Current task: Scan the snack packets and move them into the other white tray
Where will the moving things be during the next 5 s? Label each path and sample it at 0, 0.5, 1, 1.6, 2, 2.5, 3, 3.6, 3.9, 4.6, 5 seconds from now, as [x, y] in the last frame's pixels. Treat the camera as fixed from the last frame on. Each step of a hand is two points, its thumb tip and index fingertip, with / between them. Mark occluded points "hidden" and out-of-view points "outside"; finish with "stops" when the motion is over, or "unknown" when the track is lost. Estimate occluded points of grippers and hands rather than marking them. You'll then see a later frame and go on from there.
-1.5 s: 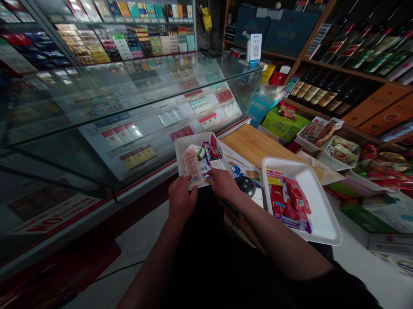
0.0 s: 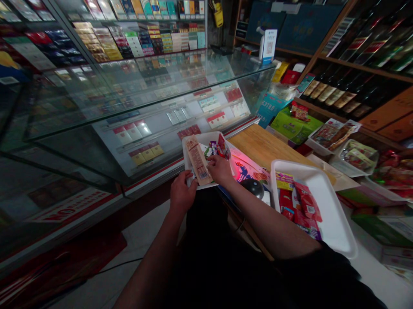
long beige snack packet: [198, 160] [206, 158] [234, 146] [254, 153] [254, 157] [251, 157] [256, 155] [289, 156] [306, 169] [315, 202] [315, 205]
left hand: [196, 180]/[192, 172] [206, 170]/[200, 165] [230, 161]/[226, 154] [248, 166]/[246, 159] [247, 168]/[246, 161] [245, 167]/[244, 160] [251, 164]/[248, 157] [283, 169]/[281, 161] [302, 184]/[301, 175] [318, 215]/[321, 199] [327, 225]/[332, 216]
right hand: [212, 165]/[207, 160] [223, 168]/[219, 163] [251, 161]/[247, 154] [268, 168]/[264, 163] [267, 171]/[263, 167] [265, 171]/[262, 167] [269, 169]/[267, 165] [305, 173]/[301, 168] [325, 190]/[319, 184] [341, 216]/[336, 211] [343, 222]/[337, 217]

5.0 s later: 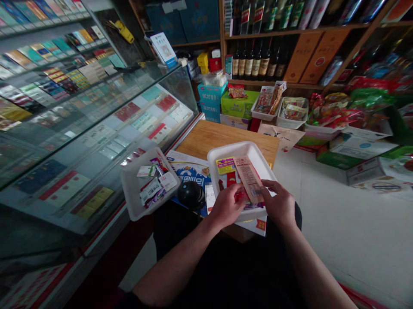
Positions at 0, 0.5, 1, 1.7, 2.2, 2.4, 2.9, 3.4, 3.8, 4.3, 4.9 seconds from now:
small white box: [168, 181] [168, 181] [168, 181] [168, 181] [165, 181] [163, 180] [159, 181] [156, 178] [164, 171] [178, 168] [188, 169]
left hand: [246, 199]/[248, 188] [217, 204]/[221, 198] [165, 201]/[166, 196] [161, 193]/[157, 186] [162, 191]/[156, 182] [160, 190]/[155, 182] [150, 190]/[151, 183] [148, 190]/[146, 182] [161, 189]/[159, 178] [178, 190]/[174, 176] [187, 190]/[184, 176]
right hand: [262, 187]/[262, 183] [255, 187]/[254, 184] [226, 188]/[226, 184] [165, 188]/[165, 184] [162, 187]/[166, 182] [161, 189]/[164, 183] [155, 186]/[161, 183] [156, 185]/[157, 179] [169, 188]/[168, 175] [181, 191]/[180, 175] [186, 193]/[187, 179]

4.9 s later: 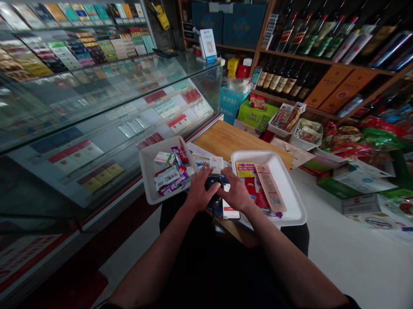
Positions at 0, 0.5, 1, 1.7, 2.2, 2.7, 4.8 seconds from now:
left hand: [217, 184]/[213, 170] [215, 183]/[212, 170] [213, 183]/[211, 171] [213, 184]/[211, 172] [211, 183]/[211, 173] [211, 183]/[212, 173] [207, 168]/[213, 166]
right hand: [217, 186]/[218, 173] [215, 187]/[216, 174] [214, 188]/[216, 175] [215, 191]/[217, 175] [216, 190]/[219, 174] [215, 190]/[218, 175] [221, 175]/[220, 167]

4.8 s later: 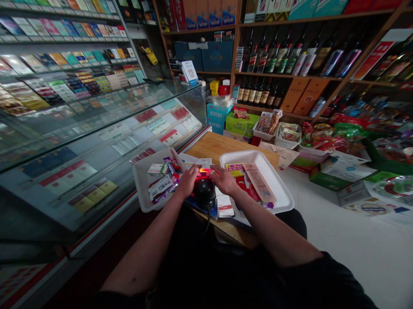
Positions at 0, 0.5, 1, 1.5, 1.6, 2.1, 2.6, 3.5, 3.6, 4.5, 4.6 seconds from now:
small white box: [205, 165] [206, 164] [203, 164] [201, 165] [201, 165] [205, 162] [232, 168] [239, 183] stops
left hand: [196, 168]/[202, 167] [194, 169]/[200, 168] [192, 169]/[196, 169] [192, 170]/[195, 171] [192, 170]/[195, 171] [199, 172]/[201, 168] [237, 181]/[237, 176] [211, 245]/[213, 239] [203, 249]/[206, 243] [184, 241]/[186, 248] [185, 242]/[187, 248]
right hand: [210, 173]/[208, 167] [212, 169]/[211, 168] [209, 169]/[208, 166] [208, 170]/[208, 168] [208, 171]/[208, 168] [213, 167]/[212, 164] [245, 176]/[243, 173] [261, 242]/[256, 237] [260, 248]/[255, 243] [253, 255]/[251, 253] [249, 255]/[248, 254]

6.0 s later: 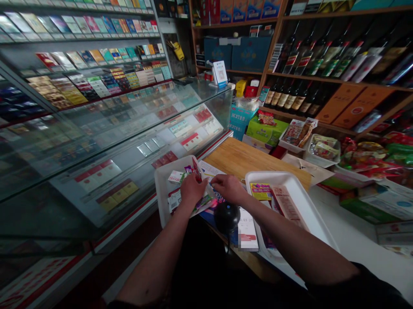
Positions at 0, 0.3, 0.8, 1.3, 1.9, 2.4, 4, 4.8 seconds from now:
red and white snack packet: [196, 168] [199, 173] [194, 180] [206, 171] [218, 173] [221, 178] [285, 224] [282, 217]
left hand: [205, 178]/[199, 179] [199, 174]/[199, 176] [186, 176]/[184, 176] [190, 174]/[192, 176] [206, 184]/[212, 181] [209, 184]/[212, 184] [252, 201]/[251, 195] [187, 184]/[188, 179]
right hand: [215, 185]/[211, 186] [217, 187]/[213, 188] [214, 192]/[209, 179] [219, 177]/[215, 173] [231, 180]/[229, 178] [233, 185]/[231, 184] [287, 209]/[284, 201] [209, 187]/[207, 182]

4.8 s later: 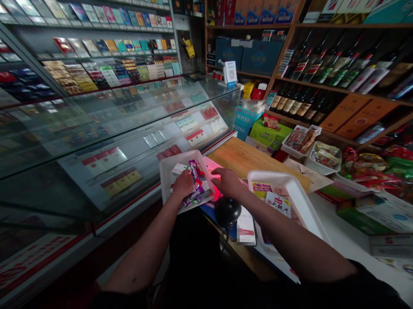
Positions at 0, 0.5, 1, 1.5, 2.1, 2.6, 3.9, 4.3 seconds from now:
purple candy stick: [196, 175] [196, 175] [193, 173] [192, 171] [200, 169] [212, 177] [249, 193] [283, 225]
left hand: [191, 175]/[192, 172] [191, 176]/[193, 172] [190, 176]/[193, 168] [189, 178]/[188, 170] [191, 177]/[188, 173] [198, 180]/[195, 176] [242, 194]/[239, 186] [275, 225]/[278, 220]
right hand: [214, 180]/[211, 174] [194, 169]/[196, 166] [187, 168]/[193, 163] [187, 165]/[193, 164] [204, 168]/[205, 167] [228, 175]/[227, 173] [277, 197]/[274, 192] [318, 232]/[311, 224]

